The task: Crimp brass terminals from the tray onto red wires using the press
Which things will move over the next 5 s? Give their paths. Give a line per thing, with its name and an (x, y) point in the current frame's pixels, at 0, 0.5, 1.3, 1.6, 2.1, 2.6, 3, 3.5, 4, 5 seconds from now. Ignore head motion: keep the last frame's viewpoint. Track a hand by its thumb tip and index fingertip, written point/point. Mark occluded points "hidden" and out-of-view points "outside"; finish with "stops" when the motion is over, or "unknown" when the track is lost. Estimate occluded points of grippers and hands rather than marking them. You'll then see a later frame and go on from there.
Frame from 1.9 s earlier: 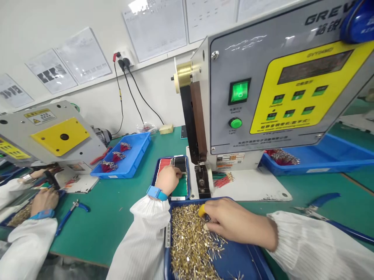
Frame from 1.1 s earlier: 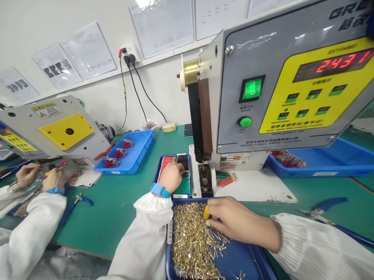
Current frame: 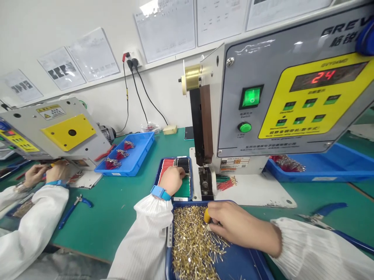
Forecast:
small brass terminal: hidden (206, 218) (203, 207) (196, 191) (206, 169) (206, 166) stops
left hand: (181, 173)/(184, 176) (181, 172)/(184, 175) (179, 169)/(182, 171) (180, 167)/(182, 170) (191, 165)/(195, 166) (192, 166)/(197, 165) (192, 166)/(197, 166) (191, 166)/(198, 165) (193, 167)/(197, 167) (194, 167)/(197, 166)
right hand: (211, 224)/(213, 224) (209, 217)/(213, 219) (204, 208)/(206, 210) (198, 195)/(200, 195) (208, 170)/(209, 174) (209, 165)/(210, 169) stops

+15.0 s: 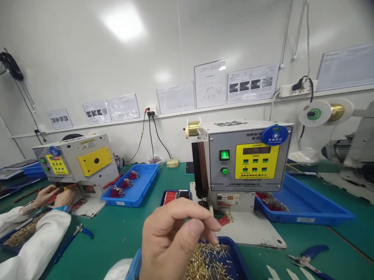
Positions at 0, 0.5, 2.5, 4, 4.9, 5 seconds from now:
left hand: (197, 217)/(210, 217) (180, 187)/(184, 185) (175, 198)/(179, 200) (183, 207)/(186, 210) (183, 201)/(185, 204) (183, 201)/(185, 204)

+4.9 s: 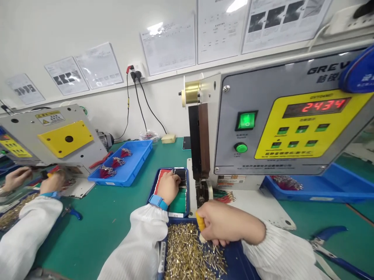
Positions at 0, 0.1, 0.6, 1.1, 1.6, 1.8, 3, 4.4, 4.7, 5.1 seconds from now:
small brass terminal: hidden (202, 233) (210, 200) (201, 182) stops
left hand: (178, 180)/(181, 182) (178, 180)/(180, 182) (185, 178)/(188, 181) (189, 181)/(194, 181) (189, 181)/(194, 181) (188, 182)/(194, 182) (186, 182)/(195, 181) (190, 182)/(194, 182) stops
right hand: (206, 238)/(208, 236) (206, 238)/(209, 238) (213, 202)/(209, 197) (204, 183)/(206, 188) stops

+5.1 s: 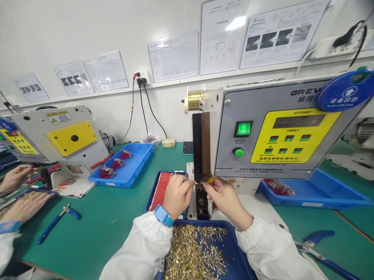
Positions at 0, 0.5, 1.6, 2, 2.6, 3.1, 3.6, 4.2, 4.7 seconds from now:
thin green wire: hidden hidden (227, 214) (229, 215) (231, 217) (232, 218) (229, 192) (223, 192) (221, 195)
right hand: (205, 184)/(208, 189) (204, 183)/(208, 188) (235, 196)/(232, 197) (240, 214)/(235, 214) (245, 213)/(244, 219) (252, 237)/(247, 228) (240, 193)/(240, 198) (228, 188)/(229, 189) (228, 193)/(229, 193)

